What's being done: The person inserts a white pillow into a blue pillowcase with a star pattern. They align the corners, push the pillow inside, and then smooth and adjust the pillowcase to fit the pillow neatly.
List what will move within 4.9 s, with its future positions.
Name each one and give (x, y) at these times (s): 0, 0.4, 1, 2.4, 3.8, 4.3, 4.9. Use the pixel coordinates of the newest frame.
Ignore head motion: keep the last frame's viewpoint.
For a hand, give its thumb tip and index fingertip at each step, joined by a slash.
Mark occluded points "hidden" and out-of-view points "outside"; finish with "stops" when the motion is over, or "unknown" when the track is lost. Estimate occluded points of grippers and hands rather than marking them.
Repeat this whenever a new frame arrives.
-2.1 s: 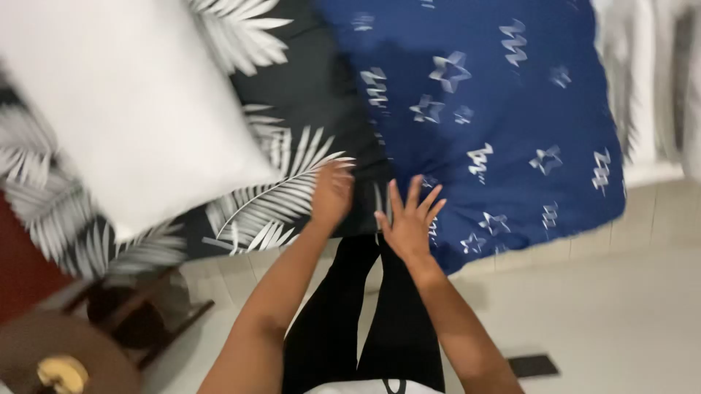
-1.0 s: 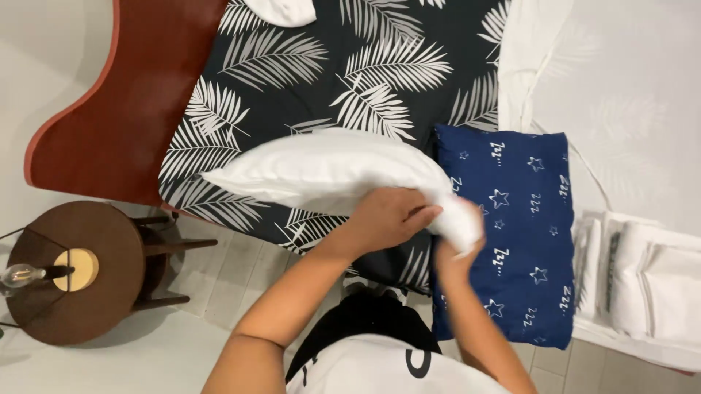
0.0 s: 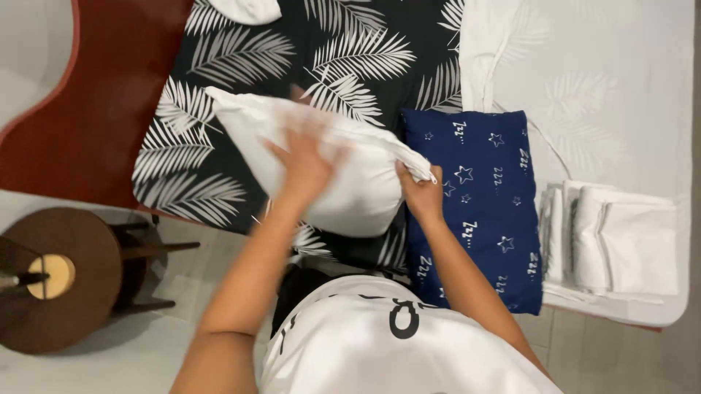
white pillowcase: (329, 159) (310, 171) (303, 179) (357, 189) (317, 157) (316, 167) (314, 170)
blue star-patterned pillow: hidden hidden hidden (379, 157) (395, 181) (383, 187) (375, 213)
left hand: (344, 150)/(322, 114) (384, 182)/(384, 168) (395, 176)/(390, 178) (237, 136)/(240, 141) (371, 145)/(385, 149) (342, 146)/(332, 159) (386, 176)/(384, 175)
right hand: (399, 166)/(409, 165) (397, 158)/(402, 151) (389, 184)/(391, 160) (489, 164)/(482, 170) (375, 190)/(401, 167) (398, 195)/(408, 192) (384, 223)/(396, 218)

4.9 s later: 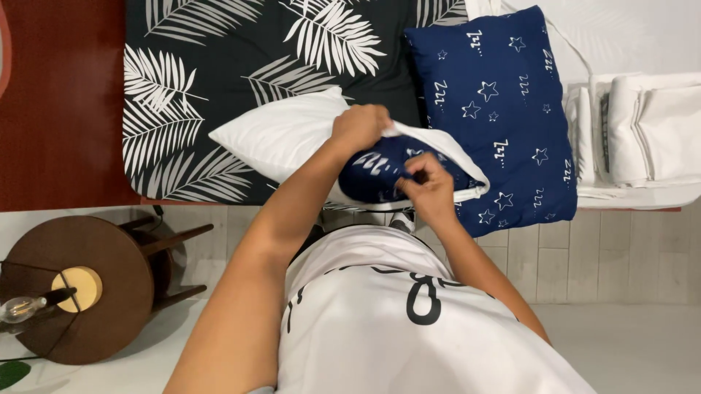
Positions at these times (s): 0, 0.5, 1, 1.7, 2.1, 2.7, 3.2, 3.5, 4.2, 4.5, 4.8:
white pillowcase: (307, 134) (339, 80) (348, 98) (339, 112) (325, 112) (315, 96) (290, 99) (321, 57) (351, 121) (345, 116) (337, 110)
blue star-patterned pillow: (383, 170) (440, 111) (423, 134) (411, 195) (399, 173) (376, 173) (386, 143) (426, 145) (417, 200) (410, 205) (402, 203)
left hand: (388, 124)/(386, 122) (346, 75)/(377, 70) (355, 127)/(392, 129) (421, 136)/(404, 101) (370, 76)/(374, 87) (369, 128)/(371, 102) (339, 46)/(344, 49) (333, 80)/(354, 69) (363, 163)/(376, 162) (354, 164)/(366, 162) (339, 160)/(350, 158)
right hand: (397, 181)/(410, 174) (450, 101)/(479, 110) (416, 85)/(469, 64) (392, 136)/(427, 98) (390, 156)/(400, 111) (390, 196)/(356, 166) (401, 211)/(376, 184) (511, 81)/(504, 75) (459, 153)/(473, 153) (440, 170)/(456, 173) (429, 178)/(448, 181)

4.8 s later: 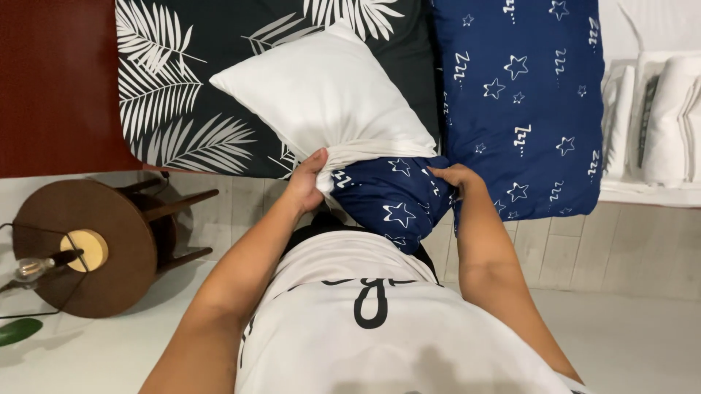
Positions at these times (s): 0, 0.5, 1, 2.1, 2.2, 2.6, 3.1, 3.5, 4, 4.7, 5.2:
white pillowcase: (325, 96) (286, 73) (247, 91) (283, 99) (291, 115) (312, 95) (327, 77) (312, 62) (281, 88) (291, 117) (260, 129)
blue star-patterned pillow: (392, 197) (377, 152) (341, 178) (399, 200) (404, 207) (405, 196) (422, 175) (412, 171) (406, 166) (414, 199) (397, 204)
left hand: (325, 151)/(337, 148) (320, 139)/(306, 117) (283, 87)/(284, 70) (328, 121)/(351, 121) (338, 135)/(359, 138) (308, 132)/(330, 127) (379, 157)/(368, 117) (330, 110)/(332, 75) (342, 72)/(335, 70) (350, 135)/(370, 137) (338, 133)/(330, 116)
right hand: (425, 170)/(446, 173) (397, 102)/(405, 71) (363, 192)/(369, 183) (450, 110)/(448, 107) (447, 127)/(455, 138) (452, 126)/(453, 140) (377, 118)/(399, 110) (371, 153)/(385, 144) (361, 185)/(360, 187) (430, 139)/(448, 153) (414, 153)/(415, 162)

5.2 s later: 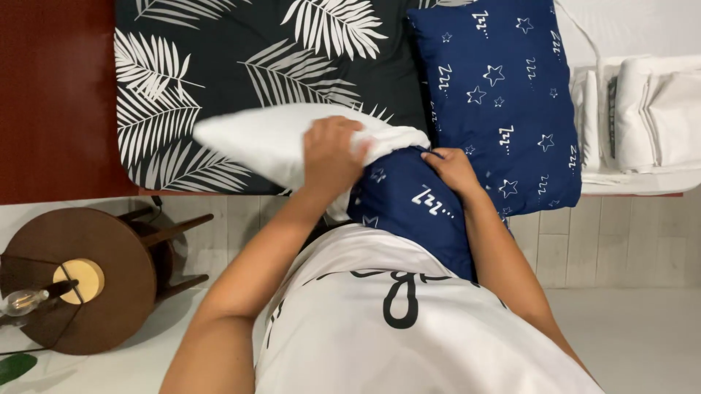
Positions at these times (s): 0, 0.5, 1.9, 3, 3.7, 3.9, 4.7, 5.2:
white pillowcase: (290, 137) (305, 125) (339, 88) (319, 101) (339, 106) (332, 106) (279, 155) (287, 127)
blue star-patterned pillow: (414, 202) (432, 184) (414, 197) (430, 199) (417, 210) (425, 211) (429, 207) (439, 184)
left hand: (361, 138)/(353, 122) (336, 133)/(337, 100) (338, 134)/(330, 136) (362, 113)/(373, 117) (359, 155)/(342, 151) (358, 154)/(346, 127) (333, 137)/(336, 123) (336, 90)/(346, 100)
right hand: (423, 157)/(424, 166) (416, 158)/(431, 176) (397, 182)/(402, 169) (468, 141)/(453, 157) (421, 173)/(422, 177) (422, 162)/(429, 169) (381, 152)/(389, 159) (395, 179)/(406, 182)

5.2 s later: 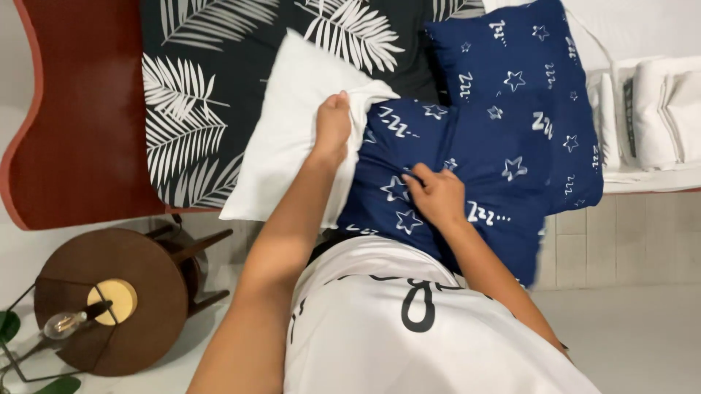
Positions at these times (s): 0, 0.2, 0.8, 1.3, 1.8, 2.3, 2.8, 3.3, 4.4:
white pillowcase: (296, 131) (324, 101) (335, 114) (358, 88) (346, 110) (310, 122) (317, 130) (379, 100) (347, 107)
blue star-patterned pillow: (449, 181) (435, 166) (422, 187) (470, 197) (487, 212) (475, 209) (464, 199) (436, 196) (464, 192)
left hand: (343, 93)/(353, 102) (376, 102)/(389, 101) (375, 149)/(390, 150) (352, 142)/(345, 128) (399, 144)/(389, 132) (376, 127)/(365, 98) (348, 103)/(350, 107) (349, 127)/(372, 122) (379, 97)/(384, 78)
right hand: (405, 177)/(416, 179) (434, 171)/(445, 158) (419, 172)/(433, 112) (402, 162)/(419, 146) (408, 190)/(422, 176) (399, 195)/(414, 174) (402, 210)/(425, 178) (464, 118)/(465, 133) (416, 168)/(427, 156)

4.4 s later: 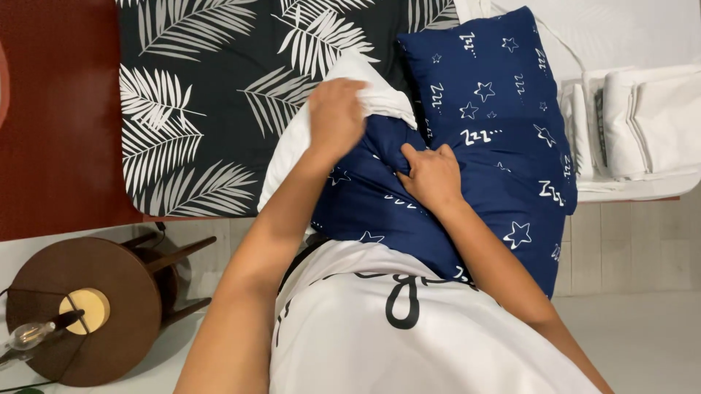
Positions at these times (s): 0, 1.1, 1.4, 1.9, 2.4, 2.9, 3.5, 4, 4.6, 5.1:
white pillowcase: (329, 115) (353, 111) (357, 108) (336, 120) (355, 114) (350, 117) (342, 107) (338, 114) (267, 137) (312, 147)
blue star-patterned pillow: (444, 197) (465, 182) (449, 203) (451, 210) (418, 201) (415, 204) (455, 204) (470, 198) (403, 173) (377, 215)
left hand: (359, 106)/(364, 87) (328, 116)/(347, 106) (346, 129)/(343, 114) (353, 119)/(342, 111) (340, 118)/(361, 120) (291, 125)/(296, 133) (372, 99)/(363, 106) (397, 105)/(390, 76) (208, 76)/(232, 64) (274, 117)/(318, 103)
right hand: (398, 174)/(408, 162) (387, 181)/(421, 135) (389, 171)/(411, 143) (377, 183)/(392, 158) (434, 125)/(437, 119) (417, 139)/(427, 151) (410, 159)/(424, 166) (405, 184)/(420, 188) (444, 126)/(450, 128) (366, 129)/(360, 132)

